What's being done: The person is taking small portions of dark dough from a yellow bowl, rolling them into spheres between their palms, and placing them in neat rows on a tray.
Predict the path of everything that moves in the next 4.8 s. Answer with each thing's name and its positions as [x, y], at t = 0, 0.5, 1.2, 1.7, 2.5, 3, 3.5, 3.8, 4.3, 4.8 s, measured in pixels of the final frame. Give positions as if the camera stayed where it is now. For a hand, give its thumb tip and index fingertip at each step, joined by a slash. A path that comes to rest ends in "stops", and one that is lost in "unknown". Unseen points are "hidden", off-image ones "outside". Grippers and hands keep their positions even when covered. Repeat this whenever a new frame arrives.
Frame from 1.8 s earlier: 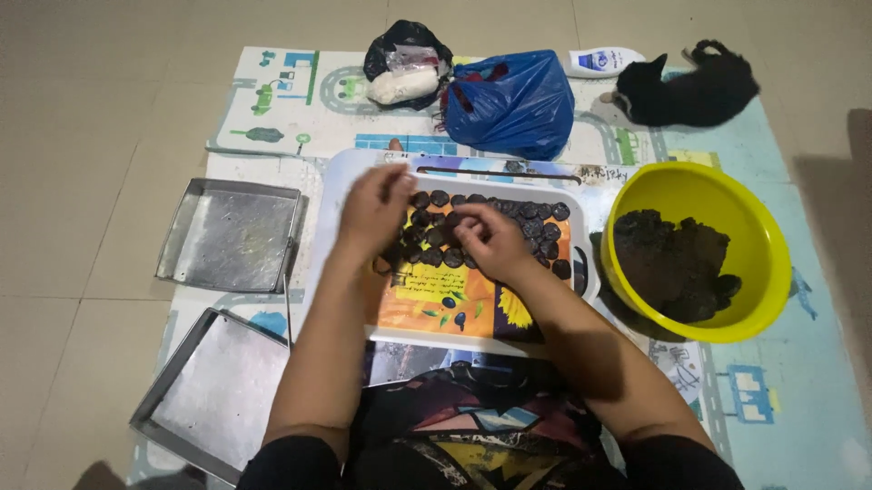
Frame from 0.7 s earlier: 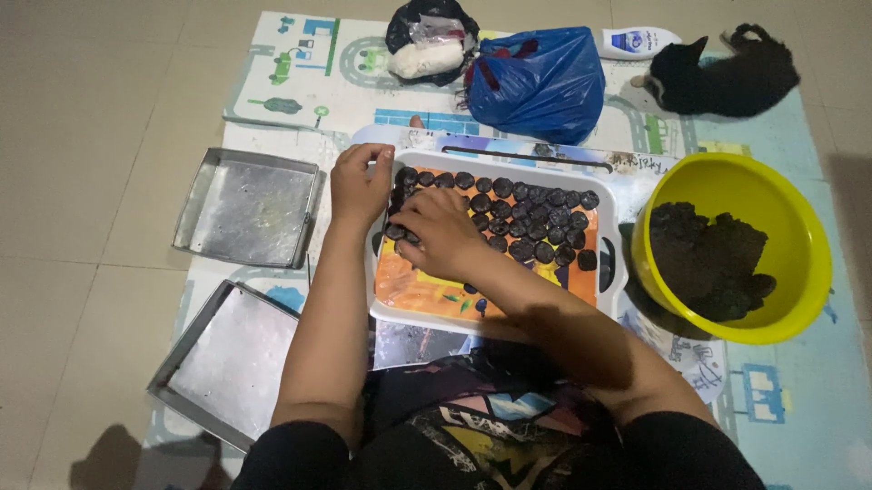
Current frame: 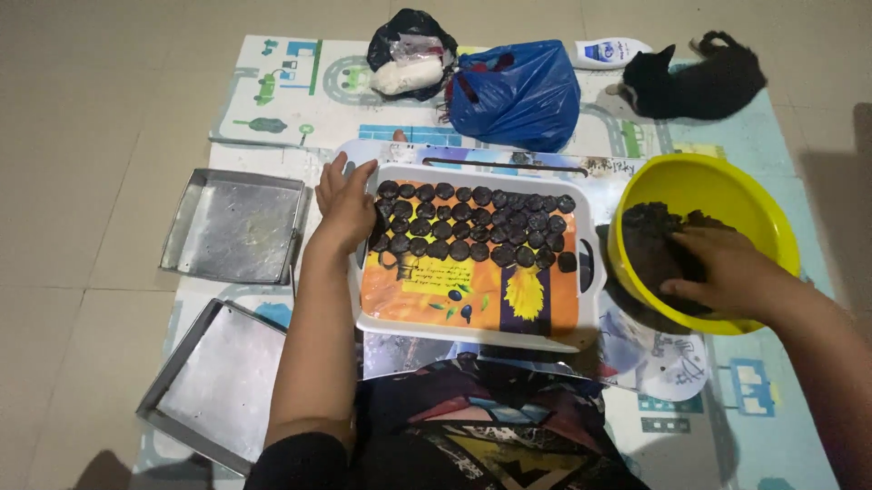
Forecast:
left hand: [363, 203]/[372, 166] [364, 203]/[366, 168] [364, 205]/[367, 168] [364, 204]/[367, 169] [364, 203]/[365, 169] [363, 204]/[363, 169] [361, 202]/[363, 166] [368, 191]/[354, 159] [522, 270]/[536, 250] [496, 213]/[502, 200]
right hand: [669, 292]/[675, 243] [708, 307]/[707, 265] [721, 305]/[704, 250] [718, 301]/[714, 283] [710, 305]/[702, 291] [703, 299]/[699, 293] [707, 308]/[693, 287] [736, 261]/[725, 246] [530, 287]/[527, 255] [499, 217]/[498, 195]

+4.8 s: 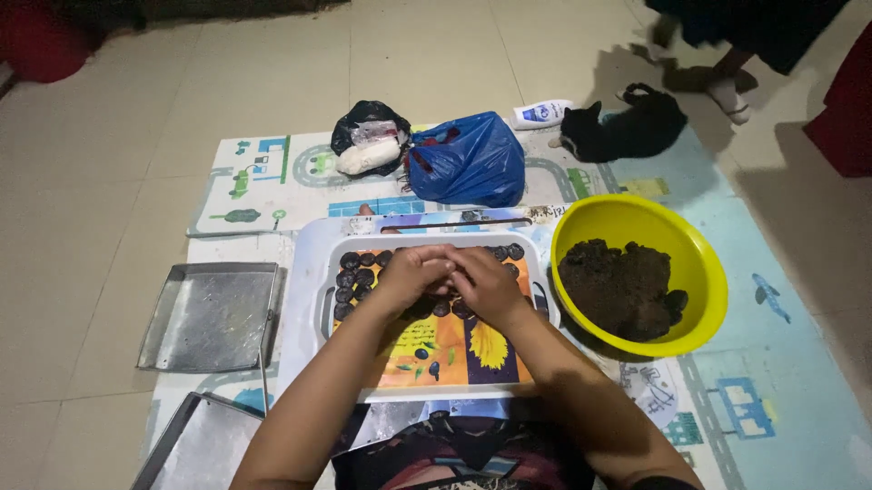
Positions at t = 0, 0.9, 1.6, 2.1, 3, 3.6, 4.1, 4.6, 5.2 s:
left hand: [450, 266]/[455, 254] [453, 278]/[449, 290] [455, 284]/[458, 295] [453, 287]/[462, 293] [453, 280]/[452, 283] [456, 278]/[463, 284] [456, 280]/[459, 283] [454, 275]/[457, 286] [452, 281]/[448, 289]
right hand: [451, 270]/[445, 251] [451, 289]/[447, 271] [448, 292]/[449, 268] [445, 295]/[446, 272] [451, 288]/[447, 261] [453, 284]/[452, 267] [448, 289]/[447, 263] [447, 291]/[448, 276] [441, 294]/[444, 273]

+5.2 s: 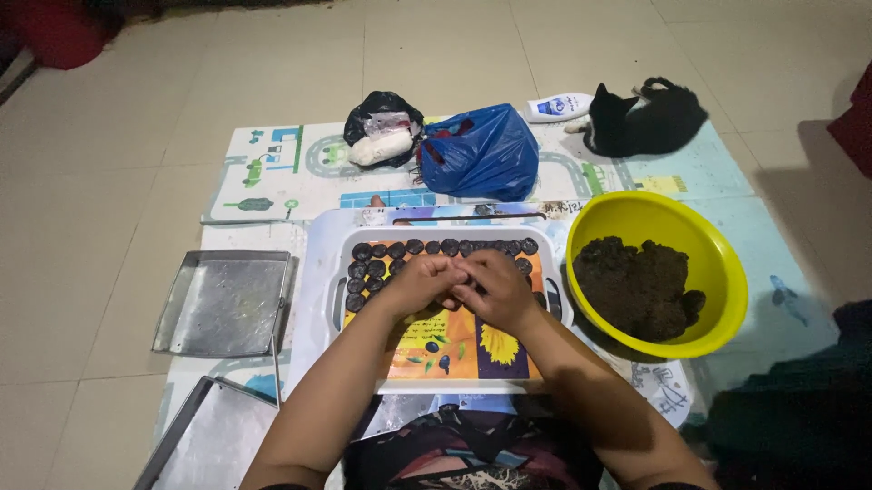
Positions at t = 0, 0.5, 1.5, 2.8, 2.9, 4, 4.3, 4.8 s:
left hand: [463, 274]/[459, 282] [471, 279]/[470, 283] [467, 267]/[471, 249] stops
right hand: [452, 286]/[455, 265] [460, 284]/[458, 261] [476, 262]/[473, 250] stops

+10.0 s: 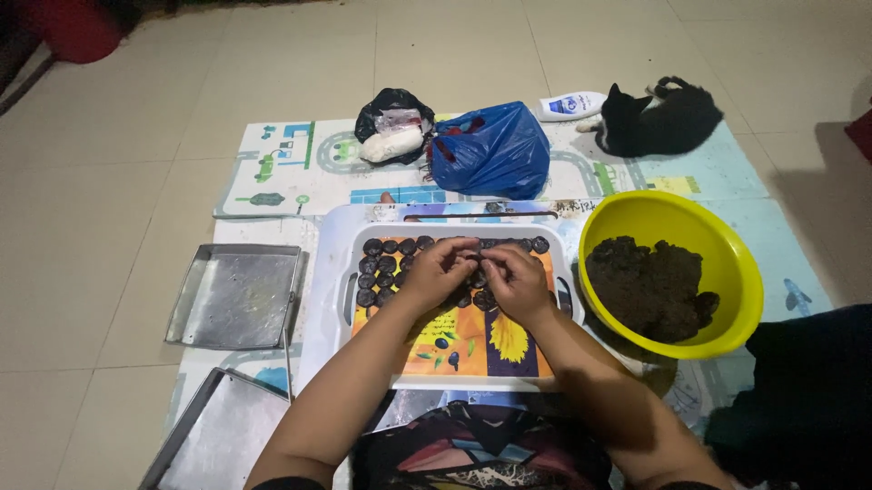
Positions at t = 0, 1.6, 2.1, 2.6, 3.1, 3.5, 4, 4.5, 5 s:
left hand: [470, 266]/[474, 241] [471, 262]/[472, 244] [470, 264]/[471, 245] [471, 266]/[472, 248] [468, 260]/[469, 246] [469, 263]/[470, 241] [467, 262]/[470, 255] [472, 269]/[471, 263] [472, 264]/[471, 252]
right hand: [486, 263]/[481, 255] [735, 372]/[665, 380] unknown

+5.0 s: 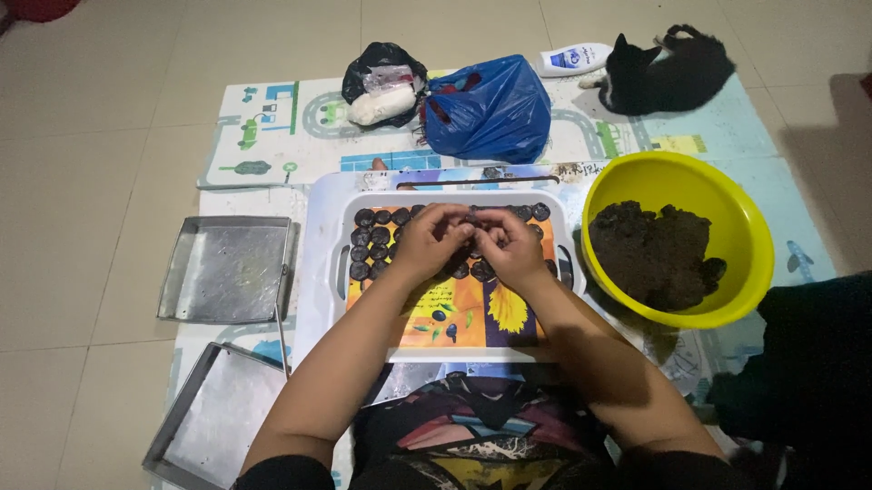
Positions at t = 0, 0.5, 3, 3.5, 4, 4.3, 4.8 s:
small dark dough ball: [473, 222] [476, 225] [551, 294] stops
right hand: [479, 233]/[478, 211] [475, 241]/[482, 216] [529, 353]/[516, 319] [662, 307]/[630, 263] [646, 292]/[635, 264] [642, 286]/[647, 273] [673, 286]/[647, 270]

